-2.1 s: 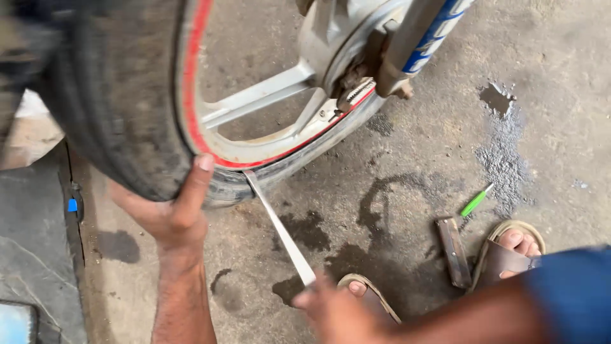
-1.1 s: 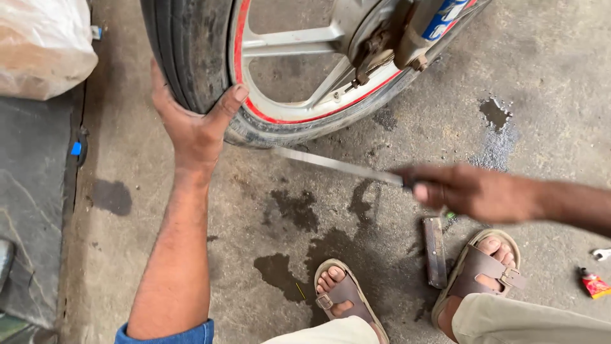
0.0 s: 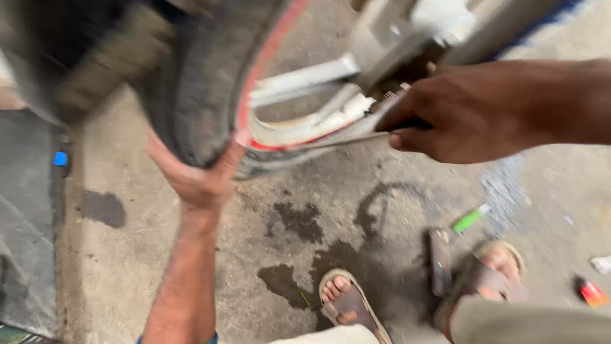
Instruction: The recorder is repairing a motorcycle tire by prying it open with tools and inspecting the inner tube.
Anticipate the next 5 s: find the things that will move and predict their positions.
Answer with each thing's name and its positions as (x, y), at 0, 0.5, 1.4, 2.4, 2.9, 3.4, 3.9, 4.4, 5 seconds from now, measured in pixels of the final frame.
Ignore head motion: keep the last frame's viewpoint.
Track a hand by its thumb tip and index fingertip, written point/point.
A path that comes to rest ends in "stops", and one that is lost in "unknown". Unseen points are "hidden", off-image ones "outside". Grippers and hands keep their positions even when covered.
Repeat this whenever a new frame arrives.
motorcycle front wheel with red-striped rim: (277, 76) (286, 74) (313, 95) (284, 126) (290, 115) (309, 109) (343, 143) (309, 140) (290, 125)
long metal tire lever with black and orange handle: (363, 139) (265, 210) (370, 199) (336, 147) (287, 248) (332, 195) (310, 217) (330, 250) (388, 193)
left hand: (241, 140)/(187, 97) (246, 119)/(197, 79) (244, 141)/(192, 82) (261, 175)/(208, 126) (247, 180)/(189, 124) (260, 166)/(205, 121) (294, 183)/(241, 141) (260, 202)/(205, 138) (253, 175)/(203, 131)
right hand: (387, 145)/(395, 140) (249, 249)/(267, 235) (405, 228)/(392, 200) (373, 128)/(397, 127) (288, 287)/(299, 254) (340, 229)/(343, 216) (308, 252)/(311, 231) (349, 283)/(338, 253) (430, 224)/(412, 187)

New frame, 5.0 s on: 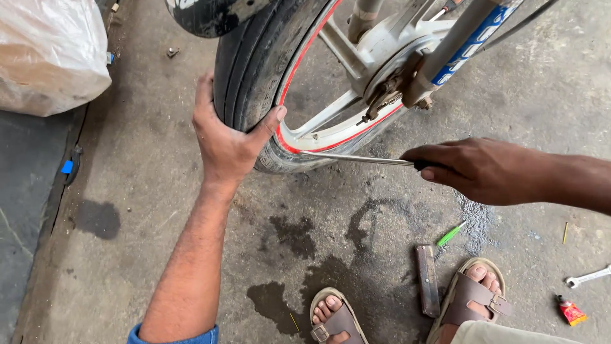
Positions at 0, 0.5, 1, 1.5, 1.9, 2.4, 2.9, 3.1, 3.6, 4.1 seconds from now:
motorcycle front wheel with red-striped rim: (315, 76) (298, 73) (306, 73) (307, 75) (328, 75) (333, 81) (323, 77) (317, 84) (313, 76) (315, 80)
long metal tire lever with black and orange handle: (382, 161) (355, 129) (355, 167) (288, 215) (253, 208) (379, 217) (391, 176) (378, 169) (354, 131) (365, 196)
left hand: (282, 113)/(242, 78) (268, 108)/(235, 71) (262, 106)/(236, 78) (270, 86)/(239, 54) (293, 104)/(257, 80) (292, 143)/(259, 111) (277, 133)/(245, 100) (278, 134)/(246, 103) (276, 132)/(241, 102) (273, 129)/(241, 104)
right hand: (418, 179)/(401, 159) (385, 131)/(380, 126) (387, 184)/(375, 176) (270, 229)/(279, 223) (238, 257)/(238, 248) (377, 246)/(379, 234) (413, 196)/(407, 179) (398, 182)/(398, 173) (368, 136)/(383, 132) (375, 222)/(383, 219)

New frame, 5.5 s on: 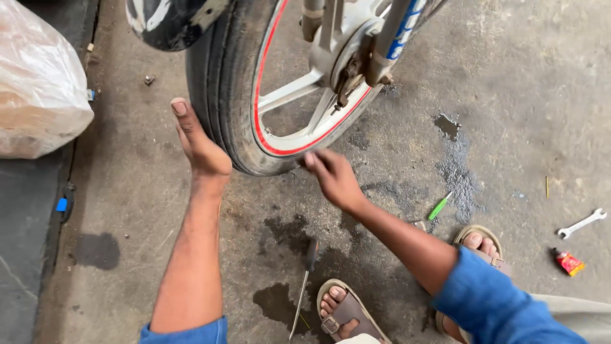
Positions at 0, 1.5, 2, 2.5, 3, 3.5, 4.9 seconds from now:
motorcycle front wheel with red-striped rim: (291, 81) (283, 76) (290, 67) (302, 76) (304, 98) (333, 116) (307, 112)
left hand: (176, 109)/(207, 85) (169, 108)/(207, 83) (180, 115)/(190, 84) (210, 117)/(218, 90) (227, 151)/(210, 135) (277, 45)/(285, 56) (133, 259)/(32, 281)
right hand: (307, 163)/(306, 168) (282, 164)/(274, 135) (280, 175)/(281, 132) (292, 172)/(297, 131) (288, 157)/(279, 146) (297, 121)/(301, 125) unknown

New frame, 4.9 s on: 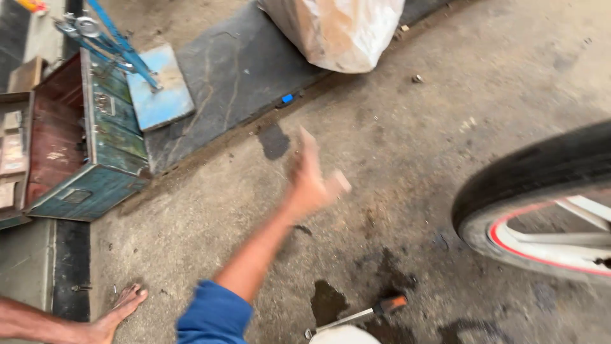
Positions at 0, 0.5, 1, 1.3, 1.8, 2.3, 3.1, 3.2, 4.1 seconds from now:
motorcycle front wheel with red-striped rim: (544, 210) (544, 210) (544, 210) (544, 210) (544, 210) (544, 210) outside outside outside
long metal tire lever with black and orange handle: (363, 313) (363, 313) (363, 313) (363, 291) (390, 302) outside outside outside hidden
left hand: (348, 175)/(301, 129) (372, 238)/(373, 209) (363, 304)/(358, 288) (339, 296)/(338, 286) (360, 298)/(362, 289) outside (515, 156)/(470, 122) (520, 160)/(471, 112) (543, 186)/(510, 132)

